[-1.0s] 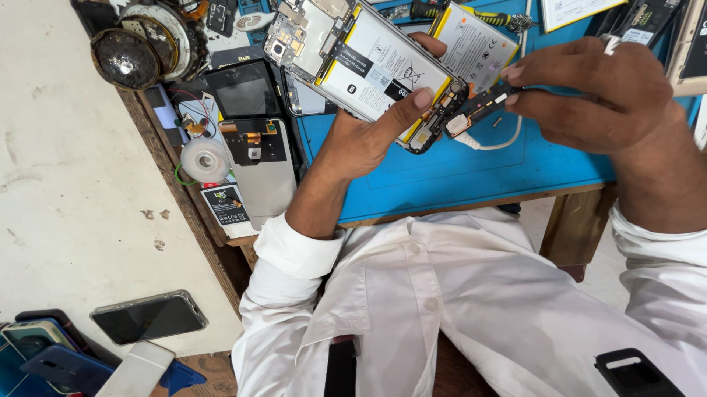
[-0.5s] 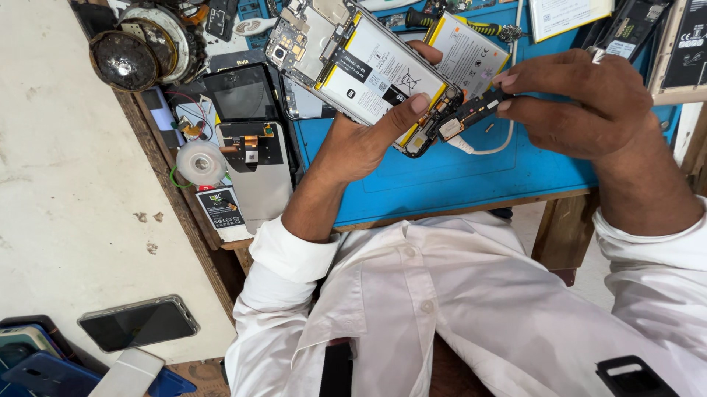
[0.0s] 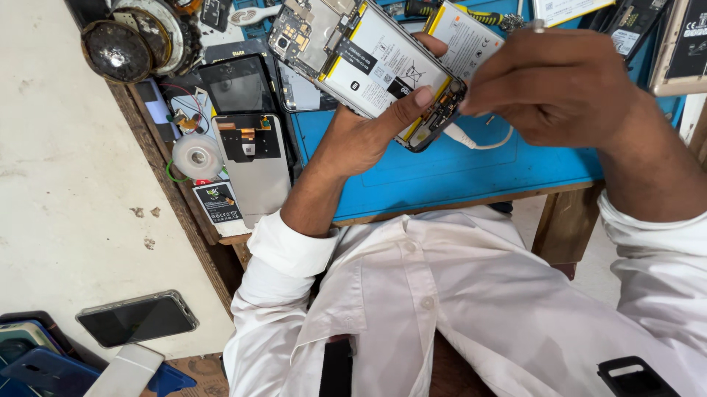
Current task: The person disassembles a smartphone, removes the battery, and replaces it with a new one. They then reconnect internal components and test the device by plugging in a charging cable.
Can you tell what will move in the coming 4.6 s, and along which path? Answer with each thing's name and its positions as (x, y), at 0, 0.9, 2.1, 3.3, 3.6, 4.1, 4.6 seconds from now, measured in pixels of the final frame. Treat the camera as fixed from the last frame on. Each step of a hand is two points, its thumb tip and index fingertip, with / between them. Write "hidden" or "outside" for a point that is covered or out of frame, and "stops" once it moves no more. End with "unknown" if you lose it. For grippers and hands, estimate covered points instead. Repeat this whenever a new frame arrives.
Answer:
opened smartphone with exposed battery: (367, 66) (369, 67) (370, 60) (375, 65) (379, 66) (386, 55) (348, 76)
small black speaker module: (463, 107) (445, 113) (453, 94) (459, 102) (461, 102) (457, 103) (429, 114)
left hand: (430, 94)/(432, 56) (446, 127)/(437, 54) (442, 131)/(437, 82) (452, 134)/(444, 104) (454, 132)/(446, 100) (434, 127)/(419, 90) (401, 145)/(376, 108)
right hand: (491, 84)/(472, 99) (473, 91)/(458, 85) (477, 78)/(469, 57) (476, 87)/(475, 74) (474, 84)/(485, 78) (470, 82)/(488, 71) (492, 88)/(501, 54)

